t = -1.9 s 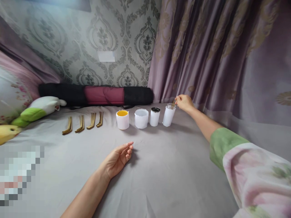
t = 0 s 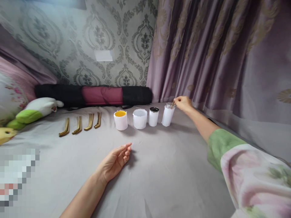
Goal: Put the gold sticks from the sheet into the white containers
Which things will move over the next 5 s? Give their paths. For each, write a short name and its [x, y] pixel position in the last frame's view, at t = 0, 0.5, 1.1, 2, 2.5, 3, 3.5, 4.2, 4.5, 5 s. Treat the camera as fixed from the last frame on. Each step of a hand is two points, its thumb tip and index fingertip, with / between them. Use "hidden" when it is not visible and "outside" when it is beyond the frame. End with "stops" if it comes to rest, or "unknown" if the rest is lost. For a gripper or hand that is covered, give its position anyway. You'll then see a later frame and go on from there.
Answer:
left hand: [127, 147]/[130, 144] [127, 147]/[130, 144] [127, 147]/[130, 144] [127, 147]/[129, 144] [126, 147]/[129, 144] [126, 147]/[127, 145] [125, 148]/[126, 145] [127, 148]/[128, 145] [125, 145]/[125, 142] [112, 137]/[111, 134]
right hand: [175, 100]/[174, 102] [175, 99]/[173, 102] [177, 99]/[175, 102] [181, 104]/[180, 104] [182, 107]/[181, 109] [175, 113]/[175, 115] [155, 123]/[156, 125] unknown

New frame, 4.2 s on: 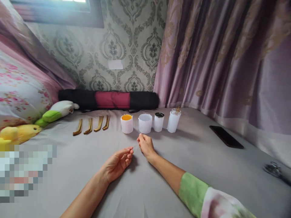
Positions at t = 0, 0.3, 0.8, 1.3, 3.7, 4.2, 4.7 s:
left hand: [131, 151]/[132, 148] [129, 148]/[130, 145] [118, 139]/[117, 137] [109, 130]/[109, 128] [107, 126]/[106, 126] stops

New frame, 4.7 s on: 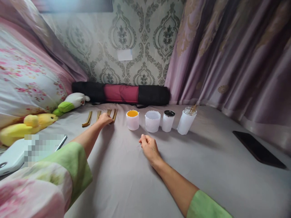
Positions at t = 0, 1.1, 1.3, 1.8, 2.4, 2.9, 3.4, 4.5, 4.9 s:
gold stick: hidden hidden hidden [113, 113] [113, 114] [113, 119] [113, 119] [128, 117] [137, 119]
left hand: [114, 122]/[112, 121] [114, 118]/[112, 118] [115, 116]/[114, 116] [113, 116]/[114, 116] [117, 120]/[117, 118] [119, 124]/[119, 122] [120, 127]/[121, 125] [129, 139]/[132, 133] [130, 141]/[135, 137]

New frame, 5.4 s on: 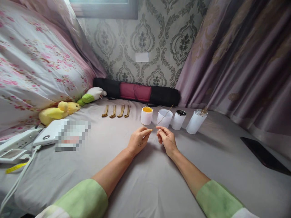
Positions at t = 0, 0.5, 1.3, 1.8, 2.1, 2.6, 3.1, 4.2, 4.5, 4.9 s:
gold stick: [162, 119] [166, 124] [165, 128] [166, 128] [167, 127] [167, 127] [166, 128] [164, 129] stops
right hand: [159, 130]/[157, 128] [160, 131]/[157, 128] [159, 132]/[156, 130] [159, 129]/[158, 130] [161, 129]/[159, 129] [161, 129]/[159, 129] [161, 129]/[158, 129] [177, 121]/[174, 122] [182, 118]/[178, 120] [182, 119]/[180, 121]

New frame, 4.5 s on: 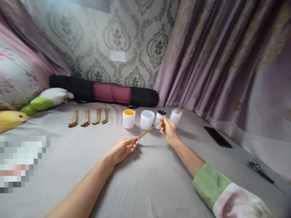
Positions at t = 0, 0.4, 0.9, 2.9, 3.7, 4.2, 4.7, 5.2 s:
gold stick: [149, 130] [149, 131] [149, 130] hidden [184, 105] [182, 108] [181, 108] [180, 109]

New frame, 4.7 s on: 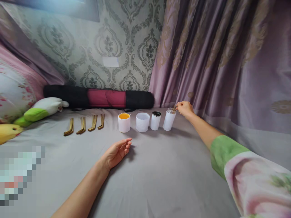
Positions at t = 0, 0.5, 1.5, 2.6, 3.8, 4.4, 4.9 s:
left hand: [128, 142]/[131, 139] [128, 142]/[130, 139] [128, 141]/[130, 139] [127, 142]/[130, 139] [128, 140]/[130, 138] [123, 138]/[126, 136] [121, 135]/[124, 135]
right hand: [178, 104]/[176, 106] [177, 104]/[175, 107] [175, 105]/[175, 107] [181, 104]/[181, 106] [183, 121]/[181, 124] [144, 128]/[142, 133] [138, 130]/[136, 137]

